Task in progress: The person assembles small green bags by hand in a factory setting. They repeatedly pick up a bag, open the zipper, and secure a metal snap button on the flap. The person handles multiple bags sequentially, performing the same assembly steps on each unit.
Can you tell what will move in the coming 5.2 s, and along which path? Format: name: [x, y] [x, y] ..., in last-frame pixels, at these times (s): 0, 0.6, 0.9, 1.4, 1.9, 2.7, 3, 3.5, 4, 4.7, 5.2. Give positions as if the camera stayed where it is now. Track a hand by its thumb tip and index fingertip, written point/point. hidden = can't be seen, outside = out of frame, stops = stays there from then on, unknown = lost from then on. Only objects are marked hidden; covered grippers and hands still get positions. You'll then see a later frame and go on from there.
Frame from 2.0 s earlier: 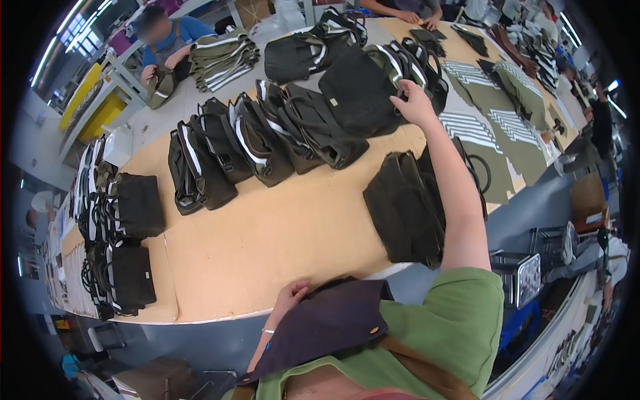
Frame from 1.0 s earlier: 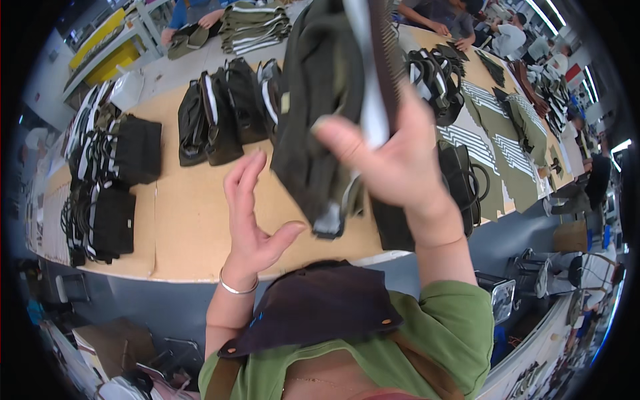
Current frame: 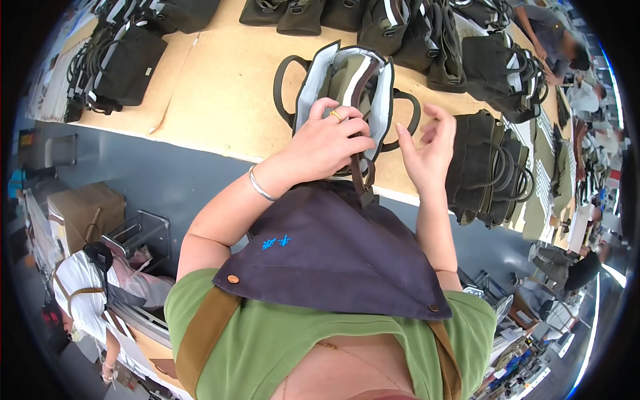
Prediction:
dark green handbag with zippered lining: [345, 105] [349, 107] [349, 110] [347, 110] [345, 107] [340, 136] [338, 142] [332, 149] [330, 147] stops
left hand: [348, 160]/[367, 147] [328, 138]/[333, 132] [313, 142]/[322, 143] [342, 111]/[337, 108] [353, 184]/[361, 166] [355, 143]/[349, 134] [352, 145]/[344, 139] [350, 141]/[339, 138] stops
right hand: [404, 124]/[418, 109] [359, 135]/[342, 122] [381, 139]/[366, 136] [367, 145]/[371, 138] [356, 139]/[357, 133] [366, 125]/[363, 116] [368, 126]/[361, 119] [368, 124]/[366, 120] [365, 127]/[358, 118] [372, 125]/[368, 122] [373, 130]/[362, 126]

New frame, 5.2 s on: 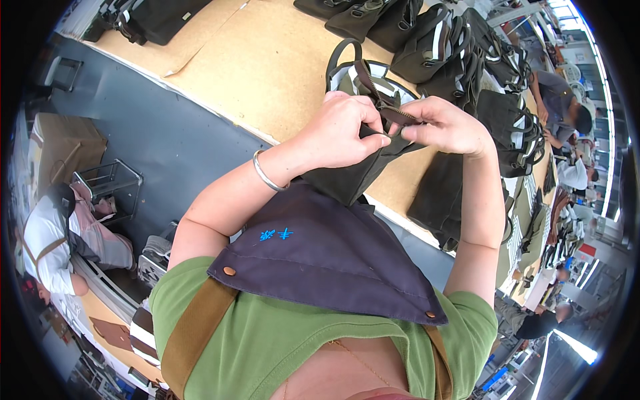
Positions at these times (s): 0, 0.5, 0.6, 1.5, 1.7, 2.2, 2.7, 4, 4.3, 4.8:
left hand: [378, 140]/[372, 136] [384, 146]/[376, 141] [386, 147]/[378, 141] [386, 149]/[377, 143] [378, 152]/[367, 142] [378, 156]/[384, 137] [377, 157]/[381, 142] [390, 114]/[390, 109] [390, 115]/[390, 111] [387, 118]/[390, 114]
right hand: [404, 140]/[393, 133] [411, 142]/[403, 139] [410, 138]/[406, 139] [404, 148]/[398, 143] [404, 147]/[399, 142] [401, 147]/[396, 140] [399, 152]/[394, 142] [401, 128]/[411, 123] stops

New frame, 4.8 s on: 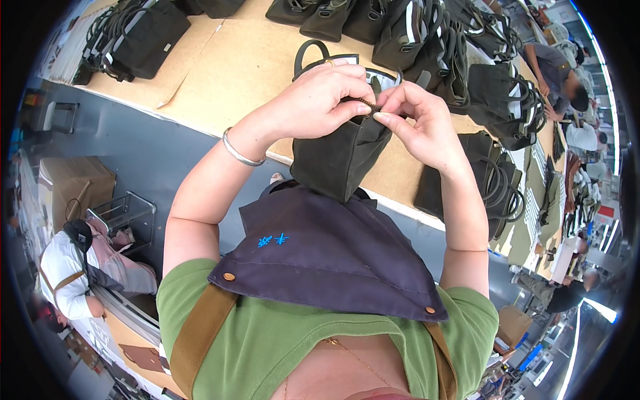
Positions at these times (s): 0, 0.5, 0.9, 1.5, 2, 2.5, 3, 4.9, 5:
dark green handbag with zippered lining: [342, 134] [349, 128] [350, 126] [352, 125] [346, 132] [351, 128] [353, 105] [355, 130] [355, 130]
left hand: [364, 111]/[366, 107] [372, 132]/[368, 113] [381, 136]/[372, 124] [382, 129]/[372, 125] [373, 102]/[368, 99] [306, 101]/[312, 99] [356, 134]/[358, 102] [338, 130]/[336, 116] [338, 129]/[336, 115]
right hand: [378, 120]/[387, 113] [386, 117]/[398, 100] [390, 118]/[415, 111] [391, 119]/[406, 103] [389, 119]/[393, 97] [392, 145]/[393, 122] [407, 139]/[399, 133] [361, 145]/[360, 141] [358, 145]/[360, 142]

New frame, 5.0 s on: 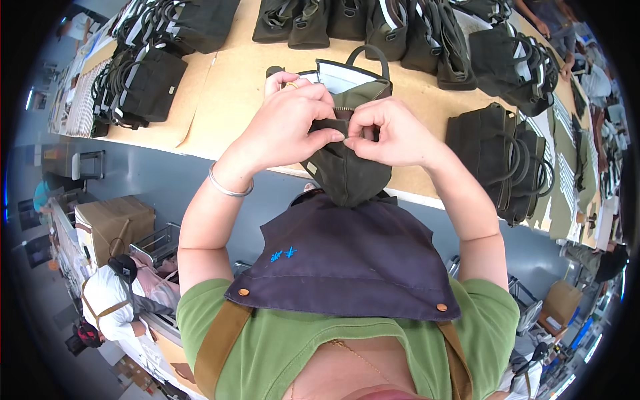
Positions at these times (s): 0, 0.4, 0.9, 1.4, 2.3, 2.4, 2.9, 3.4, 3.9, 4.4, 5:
dark green handbag with zippered lining: [348, 135] [346, 135] [343, 136] [341, 138] [346, 139] [347, 140] [343, 135] [324, 143] [323, 142] [324, 144] [346, 103]
left hand: [331, 139]/[325, 125] [331, 131]/[324, 120] [336, 115]/[327, 114] [334, 122]/[323, 116] [330, 120]/[332, 113] [330, 122]/[332, 115] [318, 117]/[316, 109] [316, 139]/[318, 127] [319, 133]/[317, 126] [319, 130]/[322, 126] [324, 148]/[329, 139]
right hand: [354, 150]/[357, 146] [357, 121]/[357, 110] [353, 115]/[351, 112] [352, 115]/[350, 115] [358, 133]/[363, 121] [349, 142]/[356, 130] [366, 129]/[367, 117] [357, 129]/[346, 123] [353, 123]/[346, 119] [353, 127]/[345, 123] [374, 146]/[374, 139]

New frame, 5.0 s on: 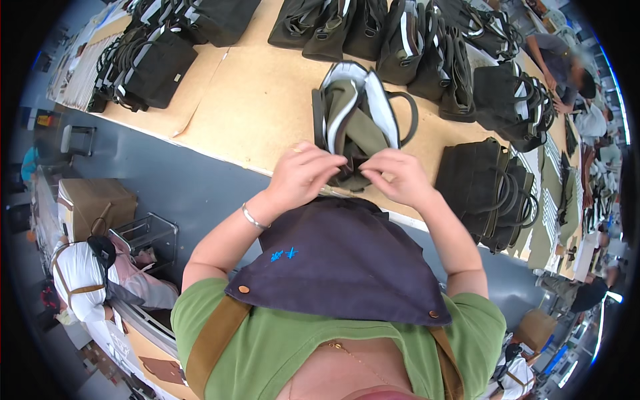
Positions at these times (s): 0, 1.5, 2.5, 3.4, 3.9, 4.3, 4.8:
dark green handbag with zippered lining: [355, 122] [341, 125] [349, 159] stops
left hand: [328, 162]/[335, 154] [325, 165]/[323, 147] [353, 169]/[350, 150] [347, 138]/[354, 136] [361, 161]/[358, 151] [363, 166]/[359, 158] [365, 163]/[357, 158]
right hand: [376, 165]/[376, 159] [330, 166]/[318, 137] [370, 137]/[365, 132] [379, 136]/[372, 132] [382, 144]/[373, 142] [383, 143]/[375, 141] [382, 147]/[371, 147]

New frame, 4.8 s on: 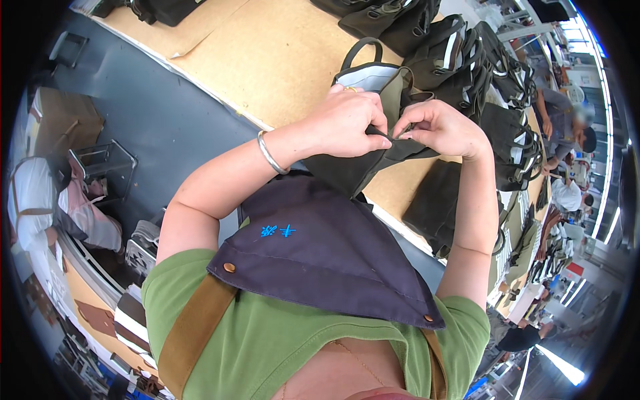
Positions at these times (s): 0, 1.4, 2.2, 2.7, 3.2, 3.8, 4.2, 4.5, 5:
left hand: [384, 147]/[375, 140] [384, 144]/[376, 137] [376, 151]/[366, 137] [383, 140]/[381, 126] [390, 134]/[382, 128] [394, 131]/[383, 127] [391, 132]/[381, 130] [390, 137]/[383, 123] [391, 149]/[388, 138]
right hand: [404, 139]/[393, 135] [403, 146]/[397, 142] [398, 148]/[392, 141] [408, 126]/[396, 122] [405, 121]/[402, 119] [405, 121]/[401, 121] [403, 126]/[401, 124] stops

